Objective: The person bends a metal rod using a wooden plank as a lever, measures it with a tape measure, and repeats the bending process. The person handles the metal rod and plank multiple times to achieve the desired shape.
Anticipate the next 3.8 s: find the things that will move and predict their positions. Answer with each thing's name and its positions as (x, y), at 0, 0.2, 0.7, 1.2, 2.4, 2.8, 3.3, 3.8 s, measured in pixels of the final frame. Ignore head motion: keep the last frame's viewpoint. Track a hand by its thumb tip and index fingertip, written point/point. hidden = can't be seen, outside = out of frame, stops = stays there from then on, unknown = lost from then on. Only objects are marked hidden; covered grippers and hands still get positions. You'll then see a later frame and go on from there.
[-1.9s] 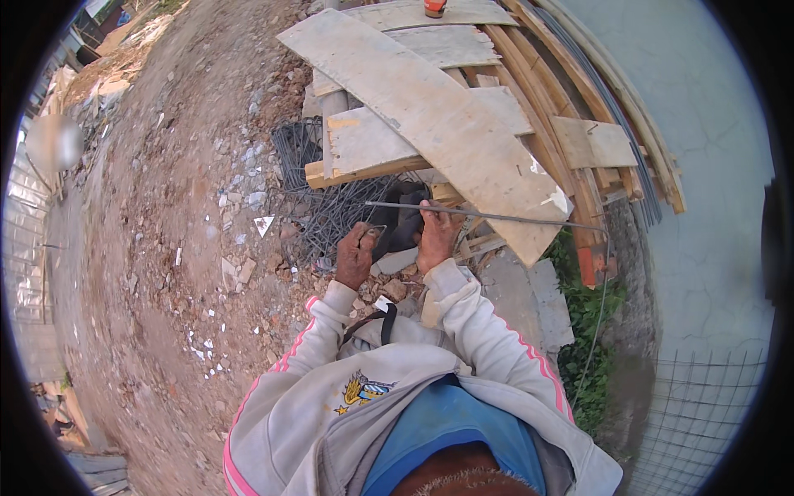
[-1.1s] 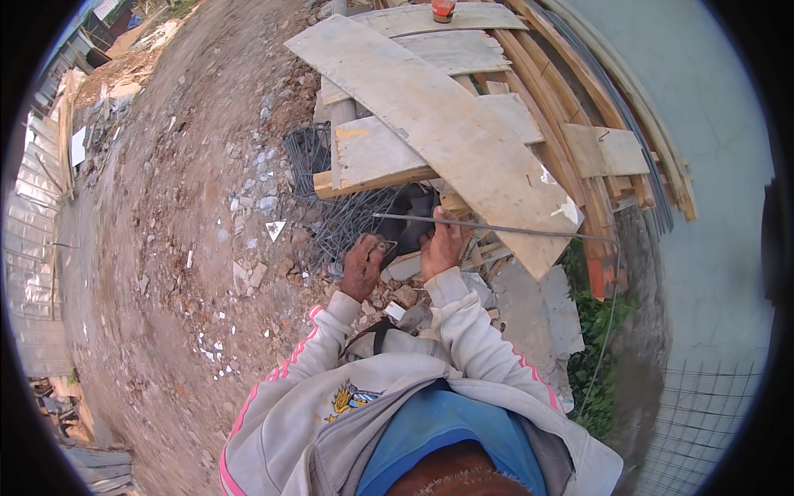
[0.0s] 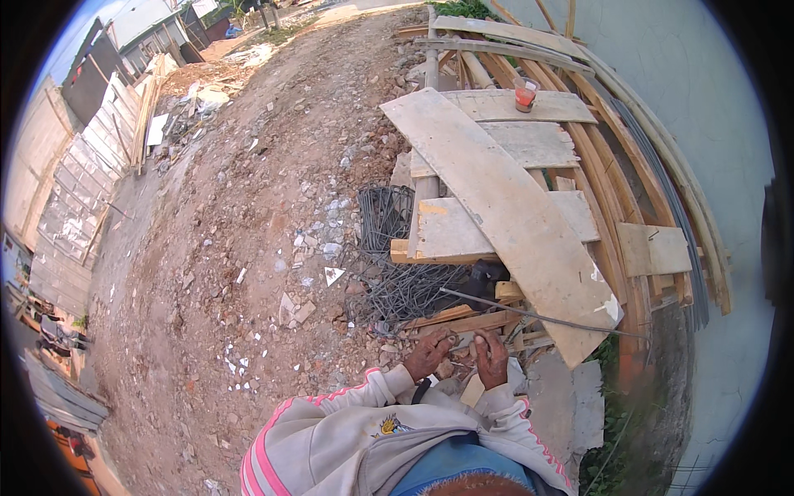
blue tape measure: hidden hidden (542, 377) (561, 407) (611, 479) (599, 495) (612, 486) (617, 476)
left hand: (454, 344)/(457, 341) (500, 370)/(504, 366) (538, 423)/(554, 407) (559, 398)/(571, 377) (638, 360)/(642, 355) (636, 338)/(636, 329) (618, 335)/(625, 327) (618, 335)/(626, 327)
right hand: (481, 339)/(481, 332) (491, 358)/(479, 366) (561, 374)/(537, 371) (592, 400)/(585, 380) (594, 484)/(603, 466) (604, 488)/(603, 479) (617, 477)/(617, 470) (617, 471)/(621, 465)

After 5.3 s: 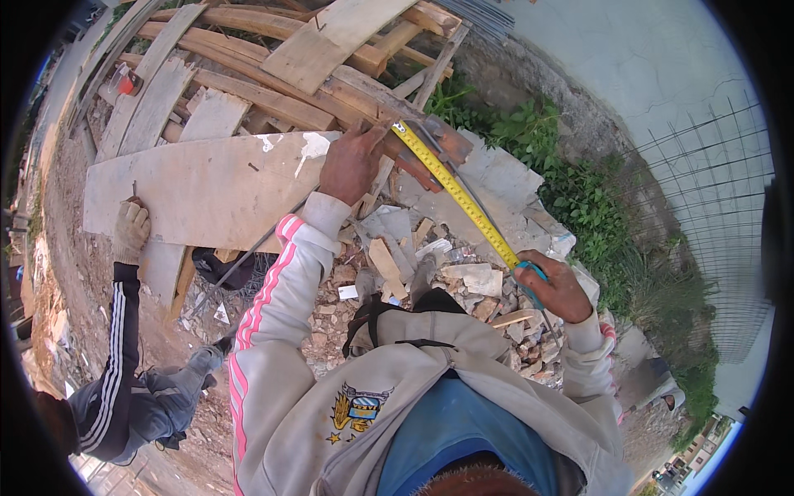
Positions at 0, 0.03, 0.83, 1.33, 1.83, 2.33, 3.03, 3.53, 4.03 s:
left hand: (377, 147)/(389, 124) (377, 147)/(389, 124) (385, 153)/(394, 129) (390, 153)/(395, 135) stops

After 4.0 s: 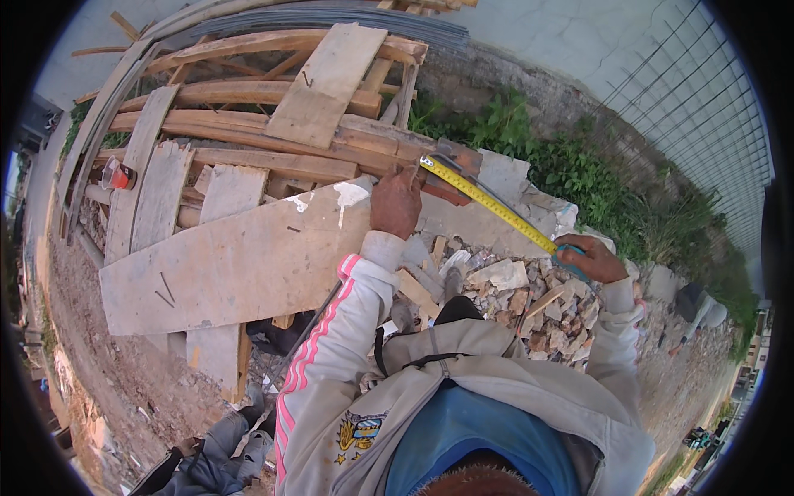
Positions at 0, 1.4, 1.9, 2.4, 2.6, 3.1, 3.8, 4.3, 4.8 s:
blue tape measure: (571, 259) (569, 260) (568, 259) (571, 259) (571, 259) (576, 273) (520, 351) (514, 299) (296, 209)
bent metal rod: (434, 155) (436, 157) (437, 155) (435, 155) (435, 154) (436, 153) (437, 151) (430, 149) (416, 137)
left hand: (414, 180)/(414, 167) (417, 182)/(414, 174) (413, 182)/(412, 168) (415, 183)/(413, 165) (418, 180)/(414, 165) (416, 176)/(412, 168) (409, 170)/(406, 159) (409, 176)/(405, 167) (436, 180)/(432, 171)
right hand: (564, 256)/(559, 246) (564, 257)/(558, 248) (562, 256)/(556, 248) (562, 255)/(557, 247) (562, 254)/(557, 245) (573, 271)/(564, 254) (520, 334)/(511, 329) (511, 313)/(504, 274) (268, 203)/(284, 193)

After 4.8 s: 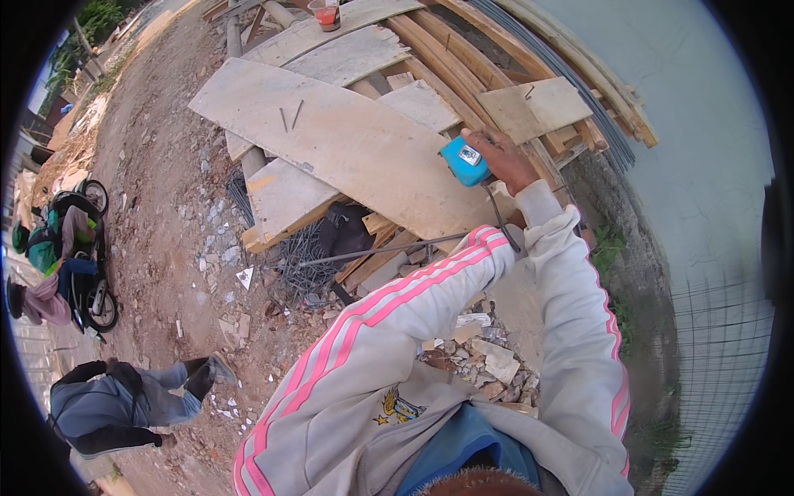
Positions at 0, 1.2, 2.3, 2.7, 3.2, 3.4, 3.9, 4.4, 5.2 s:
blue tape measure: (466, 160) (427, 155) stops
bent metal rod: (567, 192) (567, 213) (562, 208) (569, 216) (562, 208) (566, 207) (561, 205) (569, 212) (566, 214)
long metal bending lever with blue head: hidden hidden hidden (446, 309) (480, 387) (527, 430) outside (652, 450) (611, 293)
left hand: (557, 231)/(557, 224) (538, 197)/(542, 187) (539, 231)/(541, 226) (539, 222)/(538, 217) (532, 204)/(534, 195) (535, 200)/(536, 191) (533, 198)/(538, 186) (543, 212)/(548, 199) (536, 216)/(538, 204)
right hand: (460, 136)/(463, 143) (459, 380)/(452, 380) (445, 251)/(435, 250) (446, 297)/(438, 299) (472, 405)/(468, 409) (505, 454)/(500, 456) outside (596, 467)/(596, 470) (634, 326)/(641, 326)

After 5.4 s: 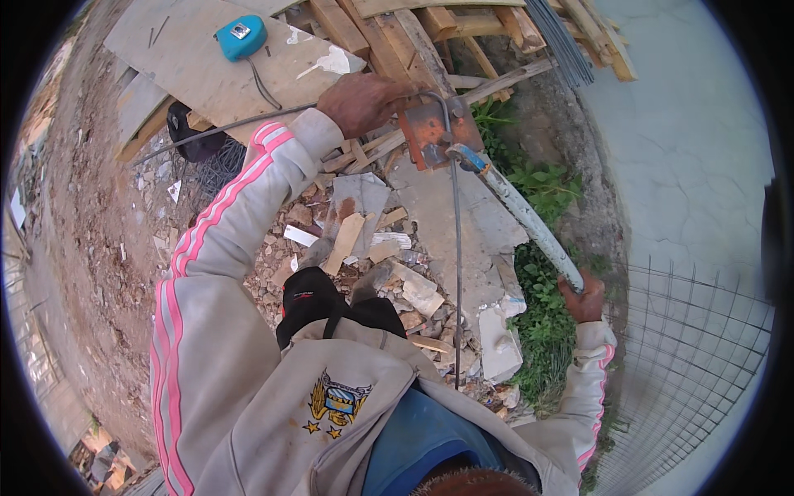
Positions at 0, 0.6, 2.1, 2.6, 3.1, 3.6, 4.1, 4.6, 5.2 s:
bent metal rod: (443, 103) (442, 104) (462, 117) (467, 124) (447, 128) (442, 124) (446, 126) (445, 123) (441, 118)
long metal bending lever with blue head: (531, 223) (537, 217) (465, 303) (458, 294) (459, 300) (437, 300) (418, 303) (430, 305) (452, 323)
left hand: (404, 104)/(412, 90) (402, 104)/(420, 86) (428, 103)/(440, 93) (433, 102)/(443, 89) (348, 212)/(380, 175) (338, 184)/(347, 166) (347, 172)/(355, 157) (341, 184)/(348, 167) (340, 183)/(354, 168)
right hand: (562, 281)/(573, 281) (580, 261)/(590, 256) (441, 351)/(450, 358) (406, 384)/(420, 387) (401, 394)/(413, 399) (361, 390)/(379, 397) (340, 387)/(351, 396) (350, 390)/(363, 397) (357, 394)/(373, 398)

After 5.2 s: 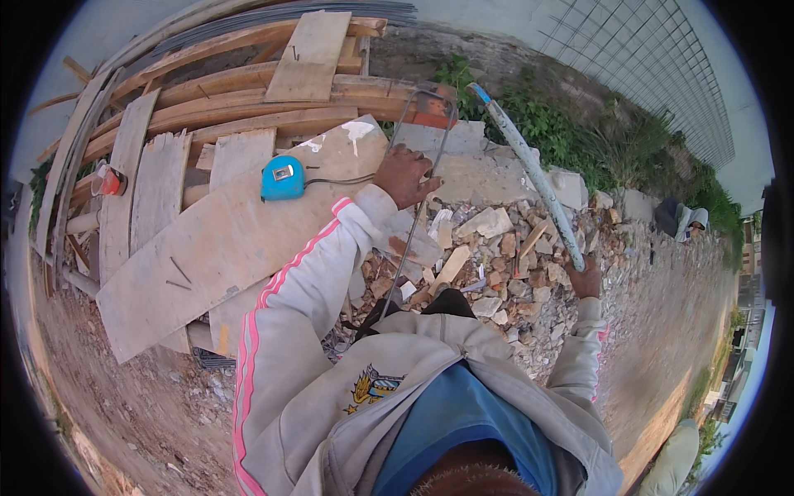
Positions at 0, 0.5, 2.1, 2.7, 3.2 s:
bent metal rod: (433, 94) (433, 91) (427, 123) (433, 84) (434, 91)
long metal bending lever with blue head: (537, 175) (487, 235) hidden hidden hidden
left hand: (435, 176)/(424, 168) (388, 186)/(381, 162) (379, 283)/(354, 279) (406, 237)/(381, 233) (371, 220)/(355, 214)
right hand: (564, 265)/(570, 256) (493, 268)/(496, 270) (329, 224)/(326, 234) (372, 212)/(369, 221) (426, 167)/(419, 183)

